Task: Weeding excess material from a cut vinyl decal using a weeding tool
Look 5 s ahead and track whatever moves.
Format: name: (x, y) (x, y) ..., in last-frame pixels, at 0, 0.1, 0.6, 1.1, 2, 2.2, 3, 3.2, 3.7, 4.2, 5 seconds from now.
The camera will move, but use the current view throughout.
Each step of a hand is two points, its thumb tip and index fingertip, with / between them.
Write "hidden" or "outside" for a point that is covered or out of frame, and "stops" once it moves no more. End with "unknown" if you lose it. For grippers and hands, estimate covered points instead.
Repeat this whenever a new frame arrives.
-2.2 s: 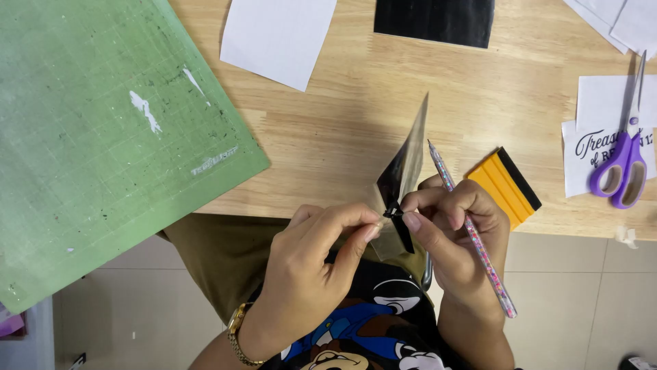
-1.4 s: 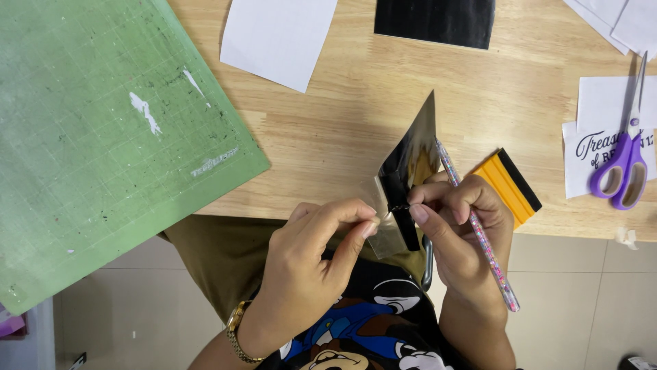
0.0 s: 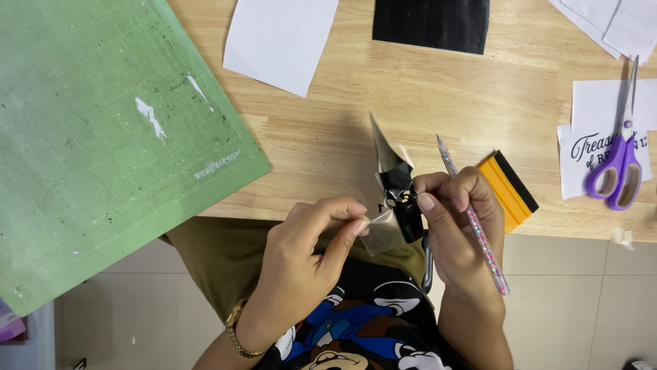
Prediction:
glitter weeding pen: (472, 214) (473, 214) (474, 212) (449, 219) (436, 202) (439, 201) (444, 200) (446, 200) (451, 199) (456, 199) (466, 198)
clear sheet with black lettering: (388, 200) (389, 200) (391, 199) (378, 207) (370, 196) (372, 195) stops
black excess vinyl: (399, 195) (401, 195) (405, 196) (394, 191) (391, 182) (392, 182) (393, 183) (394, 184) (396, 186) (401, 186) (406, 188)
left hand: (359, 222)/(362, 216) (358, 222)/(361, 216) (355, 221)/(358, 216) (359, 225)/(356, 208) (352, 212)/(342, 169) (352, 211)/(342, 169) (348, 210)/(341, 169) stops
right hand: (422, 199)/(458, 211) (424, 198)/(459, 210) (426, 194)/(463, 208) (403, 200)/(436, 219) (399, 173)/(421, 205) (402, 172)/(424, 204) (406, 169)/(428, 202) (409, 170)/(430, 203) (413, 169)/(436, 201) (417, 168)/(440, 200) (428, 167)/(450, 201)

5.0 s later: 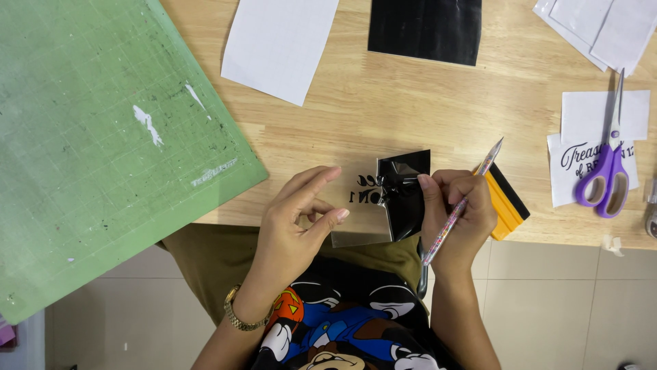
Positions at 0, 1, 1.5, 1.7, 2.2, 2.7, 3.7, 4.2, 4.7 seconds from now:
glitter weeding pen: (463, 201) (474, 201) (484, 201) (487, 202) (495, 202) (504, 202) (524, 208) (538, 210) (549, 213)
clear sheet with black lettering: (374, 195) (375, 195) (376, 195) (376, 195) (378, 195) (380, 195) (384, 196) stops
black excess vinyl: (403, 191) (409, 194) (415, 194) (416, 196) (422, 197) (428, 197) (441, 199) (449, 201) (456, 202)
right hand: (426, 171)/(447, 204) (438, 170)/(459, 205) (448, 169)/(469, 204) (451, 168)/(472, 203) (457, 168)/(479, 205) (466, 168)/(488, 205) (486, 174)/(510, 211) (497, 176)/(523, 212) (508, 178)/(533, 215)

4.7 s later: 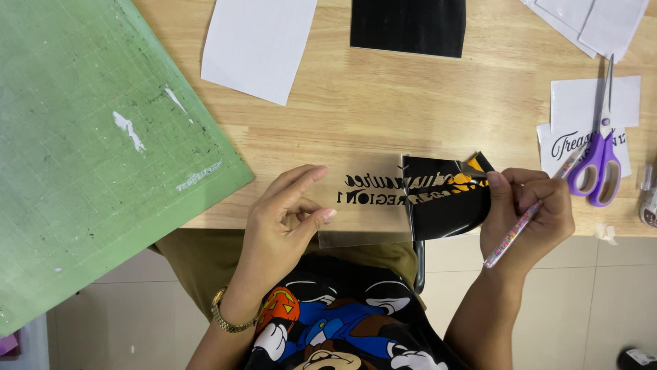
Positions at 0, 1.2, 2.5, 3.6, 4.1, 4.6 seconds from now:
glitter weeding pen: (538, 205) (566, 211) (597, 219) (619, 235) (628, 241) (638, 251)
black excess vinyl: (446, 196) (462, 200) (478, 205) (497, 209) (505, 210) (515, 215)
right hand: (497, 171)/(523, 207) (519, 173)/(549, 215) (555, 177)/(578, 222) (582, 184)/(607, 232) (592, 182)/(619, 232) (605, 188)/(629, 239)

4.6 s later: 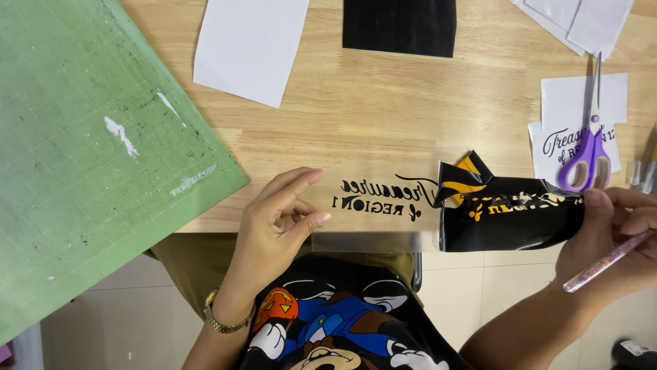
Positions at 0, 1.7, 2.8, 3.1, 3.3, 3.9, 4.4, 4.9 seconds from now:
glitter weeding pen: (630, 245) hidden (597, 251) (593, 233) (595, 233) (632, 278) (399, 235) (375, 229)
clear sheet with black lettering: (376, 200) (349, 179) (364, 170) (362, 170) (362, 170) (359, 169) (360, 173) (350, 167)
black excess vinyl: (509, 212) (588, 291) (553, 244) (551, 237) (551, 237) (557, 242) stops
left hand: (324, 214)/(322, 175) (306, 203)/(302, 163) (323, 199)/(303, 152) (322, 200)/(301, 153) (322, 199)/(301, 153) (324, 193)/(310, 157) (329, 200)/(319, 189) (309, 185)/(306, 181)
right hand: (597, 183)/(621, 233) outside (588, 265)/(576, 255) (577, 240)/(580, 230) (572, 234)/(584, 235) (631, 264)/(605, 251) (372, 217)/(377, 213) (361, 216)/(364, 214)

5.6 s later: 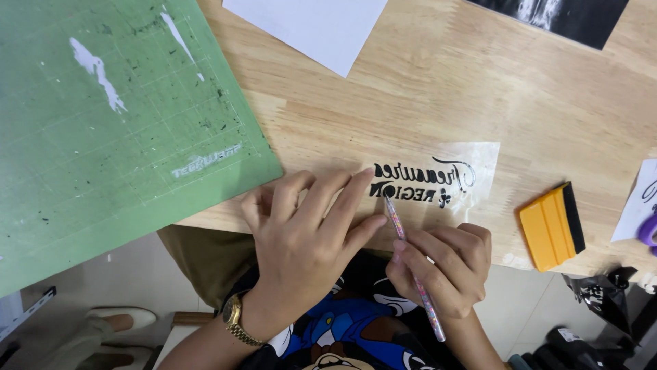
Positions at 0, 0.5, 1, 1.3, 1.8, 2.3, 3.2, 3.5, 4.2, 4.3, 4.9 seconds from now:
glitter weeding pen: (413, 267) (411, 260) (410, 258) (410, 258) (416, 262) (433, 269) (427, 271) (420, 272) (421, 218) stops
left hand: (385, 208)/(369, 174) (384, 208)/(367, 172) (385, 206)/(367, 172) (385, 206)/(368, 172) (382, 207)/(369, 172) (379, 209)/(372, 172) (377, 210)/(372, 170) (375, 211)/(372, 172) (376, 214)/(360, 160) stops
right hand: (402, 244)/(400, 247) (401, 239)/(397, 240) (400, 238)/(395, 237) (398, 239)/(396, 236) (402, 241)/(404, 238) (413, 252)/(421, 236) (409, 248)/(410, 236) (403, 254)/(402, 240) (391, 196)/(401, 215) (392, 196)/(400, 214) (397, 202)/(394, 219)

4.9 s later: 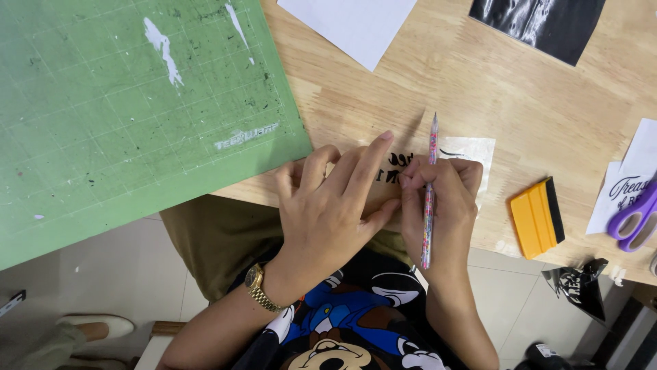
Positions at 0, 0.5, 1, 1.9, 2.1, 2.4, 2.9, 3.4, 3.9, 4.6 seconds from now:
glitter weeding pen: (430, 191) (428, 207) (623, 270) (609, 305) (630, 325) (645, 325) (427, 230) (422, 223) (414, 224) (410, 224)
left hand: (391, 193)/(386, 134) (396, 189)/(385, 129) (402, 200)/(380, 137) (407, 199)/(375, 140) (405, 199)/(375, 140) (403, 201)/(381, 142) (386, 194)/(390, 148) (386, 185)/(386, 145) (385, 190)/(386, 146) (386, 184)/(386, 145)
right hand: (413, 179)/(411, 191) (415, 189)/(413, 211) (604, 231)/(606, 257) (601, 295)/(598, 295) (619, 313)/(614, 307) (655, 328)/(620, 295) (421, 221)/(423, 217) (419, 217)/(419, 213) (410, 217)/(412, 214) (406, 217)/(408, 215)

